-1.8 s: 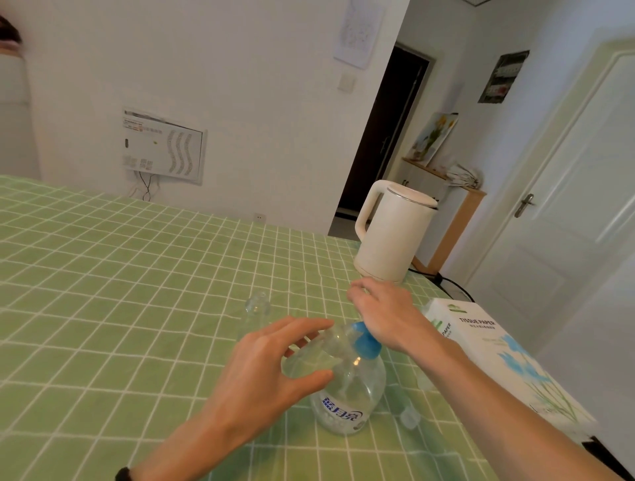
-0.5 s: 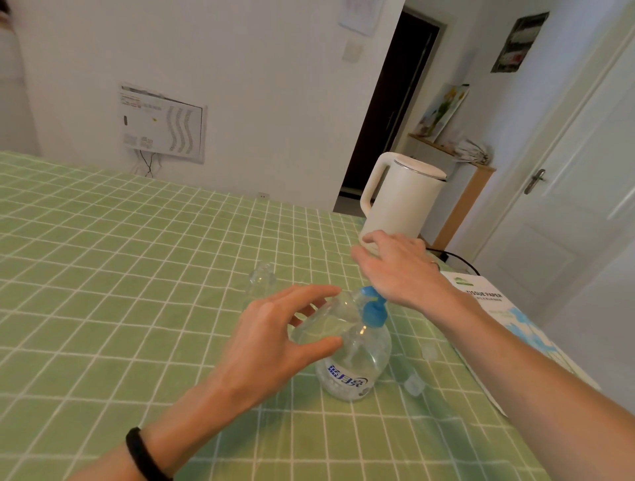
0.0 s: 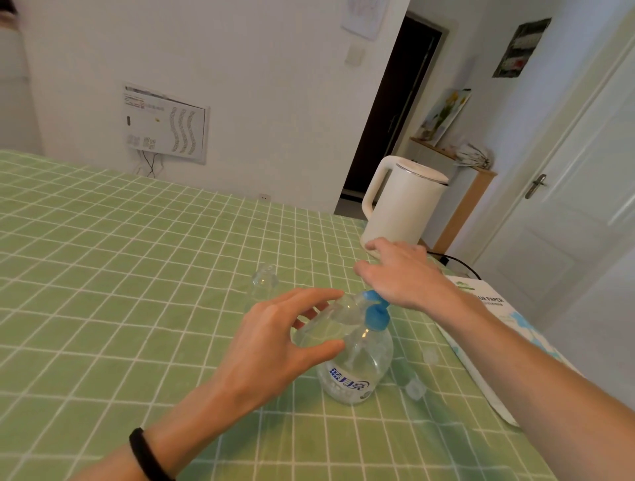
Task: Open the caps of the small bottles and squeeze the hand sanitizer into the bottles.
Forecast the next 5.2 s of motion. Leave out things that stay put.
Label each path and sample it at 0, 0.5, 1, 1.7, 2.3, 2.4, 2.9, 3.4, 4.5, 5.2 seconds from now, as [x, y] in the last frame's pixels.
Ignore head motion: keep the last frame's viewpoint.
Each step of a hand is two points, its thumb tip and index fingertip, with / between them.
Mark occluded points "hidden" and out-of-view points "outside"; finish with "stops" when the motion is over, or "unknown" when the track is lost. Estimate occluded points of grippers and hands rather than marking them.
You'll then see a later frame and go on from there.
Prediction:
right hand: [356, 261]/[363, 243] [357, 261]/[355, 256] [360, 267]/[366, 290] [359, 249]/[368, 232] [356, 247]/[365, 230] [354, 257]/[359, 245] [358, 251]/[366, 234] [360, 249]/[366, 236] [377, 286]/[372, 331] [383, 281]/[377, 329]

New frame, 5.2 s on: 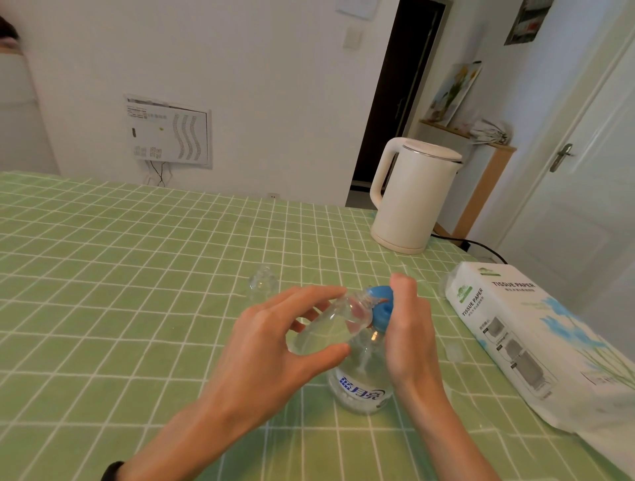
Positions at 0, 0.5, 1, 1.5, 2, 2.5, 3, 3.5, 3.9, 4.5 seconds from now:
right hand: [391, 274]/[387, 329] [395, 265]/[383, 331] [391, 267]/[374, 334] [394, 266]/[388, 330] [394, 269]/[381, 335] [389, 275]/[387, 326] [386, 281]/[389, 329] [387, 283]/[372, 334] [391, 274]/[387, 324] [393, 274]/[372, 327]

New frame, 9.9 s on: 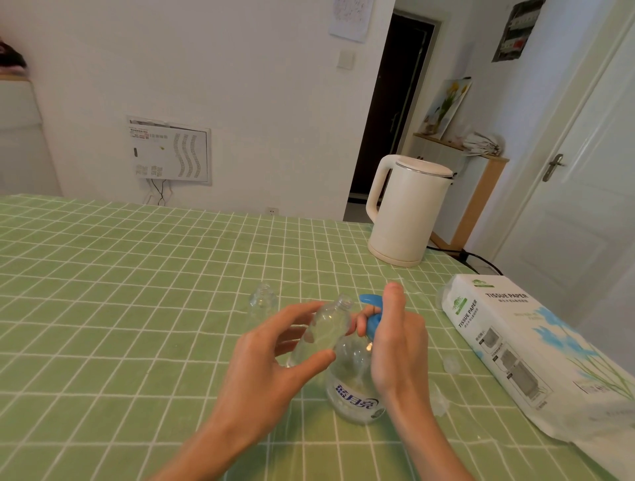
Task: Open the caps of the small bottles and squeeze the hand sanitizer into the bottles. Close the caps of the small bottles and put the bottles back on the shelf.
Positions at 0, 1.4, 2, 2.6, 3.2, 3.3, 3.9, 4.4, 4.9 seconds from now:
small clear plastic bottle: [321, 333] [280, 424] [270, 417] [282, 433] [271, 444] [272, 445] [272, 446] [273, 448] [274, 451]
small translucent bottle cap: [439, 405] [448, 412] [336, 372] [339, 393] [323, 419] [326, 422] [326, 419] [324, 424] [330, 429]
hand sanitizer bottle with blue pump: [358, 373] [356, 336] stops
left hand: [332, 353]/[328, 308] [289, 448]/[283, 382] [285, 446]/[273, 378] [297, 465]/[289, 388] [291, 469]/[291, 394] [292, 469]/[293, 396] [293, 469]/[293, 394] [293, 469]/[294, 397] [293, 475]/[297, 403]
right hand: [396, 287]/[357, 338] [432, 418]/[418, 391] [329, 359]/[330, 344] [339, 396]/[337, 368] [317, 430]/[320, 388] [322, 435]/[321, 376] [326, 430]/[322, 375] [324, 430]/[318, 395] [324, 441]/[326, 418]

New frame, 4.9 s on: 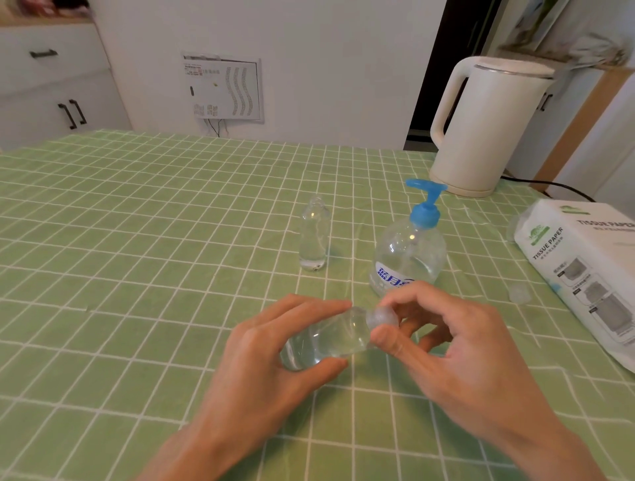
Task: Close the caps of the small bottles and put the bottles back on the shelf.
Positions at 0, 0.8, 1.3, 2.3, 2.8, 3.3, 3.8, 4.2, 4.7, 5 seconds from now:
small clear plastic bottle: [326, 338] [275, 279] [202, 260] stops
small clear plastic bottle: [315, 234] [315, 234] [315, 234] [315, 233] [325, 255] [337, 303] [336, 329] [332, 337] stops
small translucent bottle cap: [382, 319] [301, 246] [193, 220] stops
small translucent bottle cap: [520, 293] [520, 293] [520, 293] [511, 294] [522, 258] [445, 272] [410, 288] [394, 306] [389, 310] [391, 312]
left hand: [344, 362]/[349, 301] [293, 303]/[282, 251] [218, 273]/[198, 230] [339, 252]/[309, 206] [345, 273]/[321, 235] [357, 333]/[338, 276] [354, 359]/[351, 301] [354, 367]/[359, 307] stops
right hand: [375, 330]/[377, 315] [387, 318]/[381, 269] [420, 281]/[416, 262] [504, 303]/[500, 283] [512, 251]/[513, 239] [444, 273]/[430, 259] [417, 288]/[400, 270] [401, 307]/[385, 286] [386, 319]/[383, 285] [388, 327]/[382, 290]

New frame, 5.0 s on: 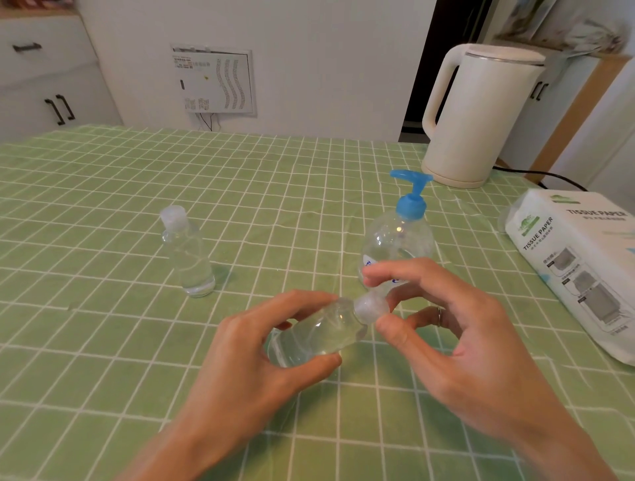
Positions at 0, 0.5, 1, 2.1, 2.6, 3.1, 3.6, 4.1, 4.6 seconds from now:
small clear plastic bottle: [189, 257] [189, 257] [189, 257] [189, 257] [189, 257] [189, 257] [189, 257] [230, 257] [241, 260]
small clear plastic bottle: [316, 333] [316, 334] [316, 334] [318, 341] [280, 266] [264, 252] [264, 252] [264, 252] [275, 254]
small translucent bottle cap: [174, 217] [174, 217] [174, 217] [174, 217] [174, 217] [174, 217] [174, 217] [222, 218] [235, 221]
small translucent bottle cap: [371, 306] [370, 308] [369, 312] [373, 321] [280, 232] [260, 213] [260, 213] [260, 213] [271, 215]
left hand: [340, 363]/[341, 303] [338, 364]/[342, 306] [339, 363]/[342, 304] [341, 370]/[344, 311] [289, 286]/[280, 249] [288, 293]/[248, 233] [208, 296]/[163, 207] [247, 290]/[250, 231] [279, 287]/[273, 239]
right hand: [370, 321]/[363, 283] [369, 323]/[365, 294] [365, 325]/[366, 296] [361, 332]/[363, 322] [370, 315]/[367, 271] [395, 306]/[379, 276] [385, 298]/[380, 285] [402, 270]/[449, 224] [354, 278]/[416, 219]

